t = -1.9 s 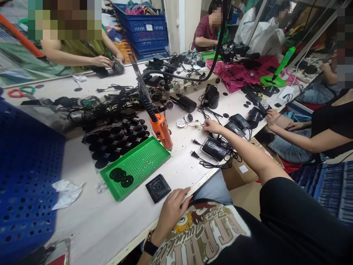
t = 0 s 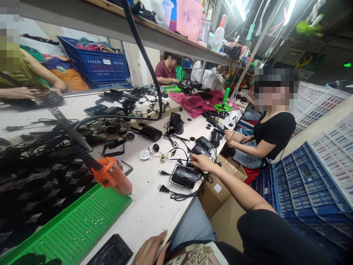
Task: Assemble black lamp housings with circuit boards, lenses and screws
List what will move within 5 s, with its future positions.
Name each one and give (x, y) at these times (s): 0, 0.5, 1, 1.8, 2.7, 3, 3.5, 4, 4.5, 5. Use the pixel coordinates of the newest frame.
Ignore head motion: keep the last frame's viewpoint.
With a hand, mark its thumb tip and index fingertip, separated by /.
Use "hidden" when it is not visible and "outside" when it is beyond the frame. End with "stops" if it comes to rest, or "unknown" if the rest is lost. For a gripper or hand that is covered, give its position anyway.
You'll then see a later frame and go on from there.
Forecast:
black square assembly jig: (112, 252) (112, 252) (112, 252) (127, 253) stops
black lens module wired to green circuit board: (155, 148) (155, 148) (155, 148) (155, 148) (155, 148) (154, 151) (151, 150) (156, 156) (161, 161) (162, 162)
right hand: (190, 165)/(190, 160) (191, 159)/(190, 158) (189, 158)/(191, 157) (157, 209)/(155, 204) (164, 159)/(163, 155) (157, 158)/(153, 151) (150, 155)/(147, 144) (146, 180)/(139, 172) (165, 153)/(170, 154) (168, 161)/(169, 157)

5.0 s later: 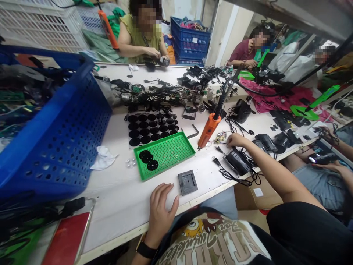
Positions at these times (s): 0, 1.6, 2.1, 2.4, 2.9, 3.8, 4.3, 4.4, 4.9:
black lens module wired to green circuit board: (219, 138) (261, 134) (198, 161) (195, 164) (201, 169) (202, 168) (202, 168) (202, 168) (199, 170)
white LED module wired to yellow circuit board: (212, 140) (212, 140) (212, 140) (212, 140) (211, 138) (189, 182) stops
black round lens holder disc: (152, 165) (152, 165) (152, 165) (152, 165) (152, 165) (152, 165) (154, 165) (153, 164) (165, 171)
left hand: (175, 195)/(173, 185) (172, 192)/(173, 187) (174, 193)/(173, 188) (174, 193)/(174, 188) (172, 192)/(172, 187) (197, 195)/(184, 172) (157, 168)/(154, 161) (157, 169)/(154, 160) (171, 170)/(164, 166)
right hand: (224, 140)/(224, 137) (292, 109)/(288, 111) (228, 152)/(229, 151) (229, 176)/(229, 179) (213, 144)/(206, 131) (195, 186)/(182, 178) (199, 176)/(196, 164) (202, 177)/(198, 166) (198, 177)/(196, 168)

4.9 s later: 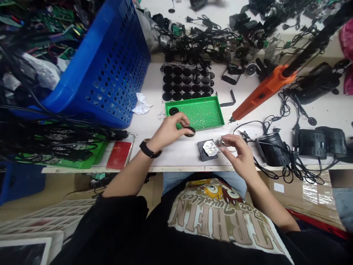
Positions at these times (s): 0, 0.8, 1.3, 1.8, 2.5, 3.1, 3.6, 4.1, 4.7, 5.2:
orange electric screwdriver: (264, 92) (264, 92) (281, 118) (270, 140) (266, 145) (264, 141) (258, 113) (237, 101) (233, 104) (236, 108)
black round lens holder disc: (189, 132) (204, 146) (211, 147) (211, 147) (211, 147) (211, 147) (208, 143) (207, 144) stops
left hand: (194, 133)/(188, 126) (210, 152)/(207, 140) (217, 156)/(214, 141) (217, 154)/(213, 141) (216, 153)/(214, 141) (218, 153)/(214, 141) (213, 152)/(212, 139) (213, 151)/(210, 141) (214, 153)/(211, 144) (214, 153)/(212, 143)
right hand: (220, 148)/(220, 139) (231, 130)/(256, 113) (246, 122)/(248, 114) (239, 139)/(239, 130) (231, 142)/(238, 133) (230, 139)/(235, 131) (232, 120)/(222, 113) (211, 115)/(213, 112) (212, 117)/(218, 115) (215, 120)/(221, 120)

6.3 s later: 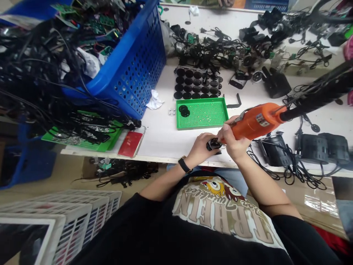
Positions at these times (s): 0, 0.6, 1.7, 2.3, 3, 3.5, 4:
orange electric screwdriver: (254, 124) (255, 125) (267, 90) stops
black lens module wired to green circuit board: hidden hidden (232, 152) (231, 146) (248, 120) (243, 126) (248, 127)
white LED module wired to yellow circuit board: (214, 144) (214, 146) (229, 138) (232, 134) (245, 111) (239, 114) (247, 117)
black round lens holder disc: (214, 143) (214, 144) (231, 137) (234, 133) (240, 122) (244, 115) (248, 116)
left hand: (219, 149)/(218, 139) (218, 150)/(217, 132) (232, 159)/(237, 145) (228, 152)/(238, 143) (250, 127)/(256, 118) (242, 133)/(253, 123) (242, 140)/(254, 128)
right hand: (222, 126)/(226, 123) (222, 128)/(224, 123) (264, 145)/(281, 130) (285, 156)/(301, 147) (278, 156)/(295, 149) (282, 152)/(298, 145) (276, 153)/(289, 143)

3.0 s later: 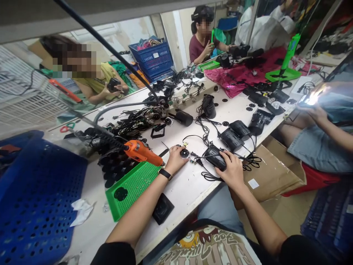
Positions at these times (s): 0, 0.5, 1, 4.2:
black lens module wired to green circuit board: (184, 153) (180, 163) (177, 166) (164, 176)
white LED module wired to yellow circuit board: (178, 149) (172, 157) (175, 157) (174, 159)
black round lens holder disc: (174, 164) (175, 155) (174, 157) (168, 163)
left hand: (188, 158)/(187, 148) (184, 169)/(186, 156) (184, 179)/(185, 161) (152, 254)/(163, 231)
right hand: (218, 166)/(220, 152) (212, 165)/(215, 152) (206, 171)/(206, 158) unknown

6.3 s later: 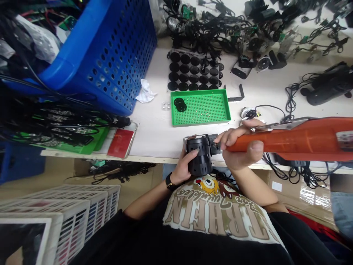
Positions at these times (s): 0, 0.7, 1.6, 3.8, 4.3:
orange electric screwdriver: (295, 140) (295, 152) (283, 128) hidden (287, 151)
right hand: (254, 142)/(247, 125) (261, 150)/(250, 140) (237, 130)/(233, 123) unknown

